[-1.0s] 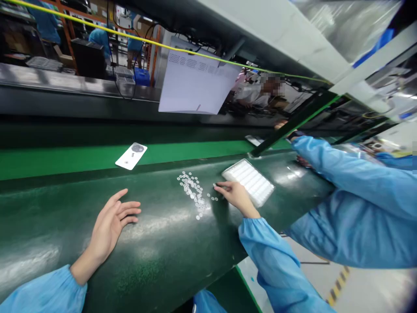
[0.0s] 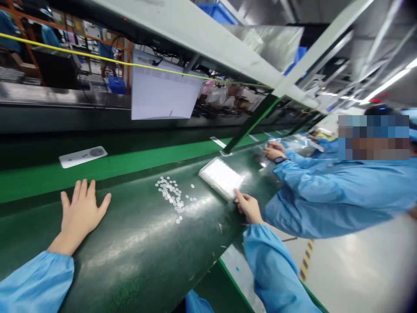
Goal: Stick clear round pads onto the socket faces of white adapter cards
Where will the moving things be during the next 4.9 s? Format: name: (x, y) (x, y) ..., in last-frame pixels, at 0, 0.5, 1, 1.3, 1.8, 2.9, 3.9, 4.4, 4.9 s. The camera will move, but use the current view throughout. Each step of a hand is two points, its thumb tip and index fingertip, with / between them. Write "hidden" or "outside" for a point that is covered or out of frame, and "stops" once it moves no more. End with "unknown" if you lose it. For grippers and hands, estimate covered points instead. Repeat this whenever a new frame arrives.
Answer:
white adapter card: (218, 142) (218, 142) (218, 142) (218, 142) (218, 142) (218, 142) (218, 142) (198, 135) (189, 144)
left hand: (110, 194)/(94, 180) (111, 193)/(97, 179) (110, 194)/(97, 179) (110, 194)/(97, 180) (110, 194)/(97, 179) (108, 198)/(96, 185) (97, 199)/(90, 186) unknown
right hand: (234, 190)/(236, 199) (235, 187)/(237, 197) (237, 188)/(234, 195) (239, 188)/(234, 194) (226, 195)/(222, 196) unknown

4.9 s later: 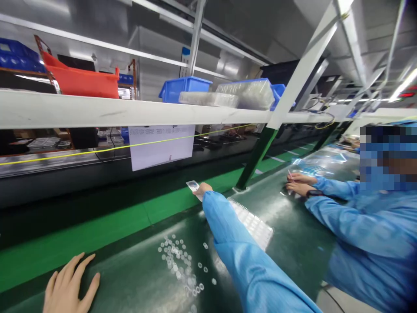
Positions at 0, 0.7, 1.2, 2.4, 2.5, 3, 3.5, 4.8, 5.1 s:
white adapter card: (195, 189) outside outside outside outside outside outside outside outside
left hand: (94, 277)/(94, 259) outside/(112, 302) outside outside outside outside outside outside outside
right hand: (193, 185)/(195, 182) outside outside outside outside outside outside (229, 297)/(223, 291) (217, 279)/(217, 284)

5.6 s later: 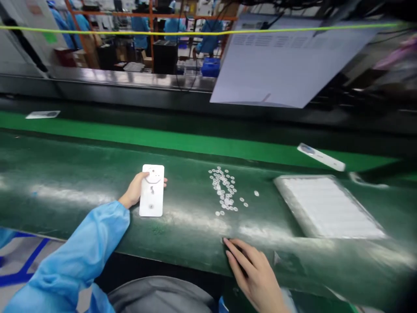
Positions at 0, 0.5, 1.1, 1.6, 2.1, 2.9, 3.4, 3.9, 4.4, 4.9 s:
white adapter card: (152, 190) (145, 199) (133, 200) (123, 185) (135, 173) (134, 174) (134, 172) (135, 175) (130, 172) (129, 164)
left hand: (151, 173)/(161, 175) (150, 175)/(159, 175) (157, 181)/(158, 165) (162, 185)/(165, 181) (165, 190)/(167, 183) (165, 191)/(163, 165) (165, 193)/(156, 160) (164, 189)/(156, 161) (155, 174)/(158, 175) (143, 157)/(144, 155)
right hand: (231, 256)/(224, 240) (225, 277)/(219, 265) (175, 201)/(179, 204) (159, 184)/(163, 190) (162, 185)/(165, 191) (161, 185)/(164, 190) (162, 184)/(166, 191) (160, 185)/(170, 187) (155, 203)/(159, 209) (155, 179)/(158, 188)

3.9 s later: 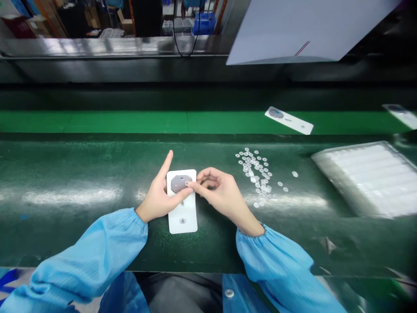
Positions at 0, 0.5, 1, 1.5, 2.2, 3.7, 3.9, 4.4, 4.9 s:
white adapter card: (182, 202) (181, 205) (160, 178) (157, 92) stops
white adapter card: (289, 120) (289, 120) (289, 120) (289, 120) (268, 87) (180, 200) (180, 203) (172, 207) (170, 210)
left hand: (193, 190)/(170, 153) (180, 172)/(178, 171) (154, 151)/(154, 147) (152, 150)/(156, 149) (160, 151)/(163, 153) (184, 175)/(182, 168) (185, 177)/(184, 172) (186, 180)/(187, 178) (186, 186)/(189, 173)
right hand: (187, 185)/(196, 184) (186, 211)/(187, 214) (176, 178)/(181, 187) (219, 109)/(225, 107) (256, 96)/(261, 95) (267, 208)/(260, 204) (258, 202)/(251, 199) (257, 195)/(260, 198) (204, 181)/(193, 187)

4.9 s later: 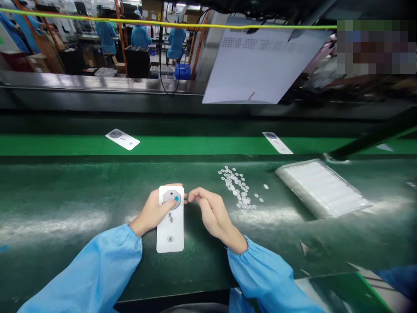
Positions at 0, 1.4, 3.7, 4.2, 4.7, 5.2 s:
white adapter card: (171, 218) (171, 221) (172, 211) (175, 209) (173, 207) (169, 215)
left hand: (181, 201)/(182, 190) (181, 200)/(183, 200) (172, 191)/(165, 177) (177, 190)/(172, 176) (176, 193)/(175, 174) (185, 203)/(188, 205)
right hand: (196, 196)/(187, 202) (185, 205)/(175, 198) unknown

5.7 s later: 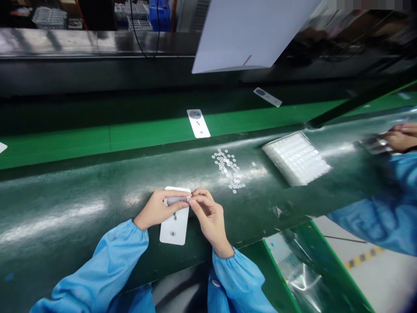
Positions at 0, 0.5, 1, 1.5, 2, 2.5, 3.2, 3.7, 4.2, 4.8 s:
white adapter card: (175, 216) (172, 215) (171, 217) (163, 216) (156, 216) (159, 218) (141, 206) (113, 116) stops
white adapter card: (198, 123) (198, 123) (198, 123) (198, 123) (198, 123) (198, 123) (198, 123) (198, 123) (146, 132) (172, 188)
left hand: (188, 204)/(190, 197) (188, 204)/(189, 201) (189, 208)/(190, 200) (187, 208)/(190, 186) (185, 207)/(184, 175) (185, 201)/(167, 167) (168, 180)/(151, 161) (151, 170)/(141, 155) (147, 168)/(138, 155) (156, 175)/(155, 163)
right hand: (191, 201)/(188, 204) (189, 202)/(186, 207) (189, 203)/(187, 206) (185, 202)/(183, 203) (184, 201)/(183, 202) (184, 195)/(192, 201) (169, 205)/(172, 211) (145, 134)/(159, 130) (135, 141)/(141, 132) (163, 197)/(162, 192)

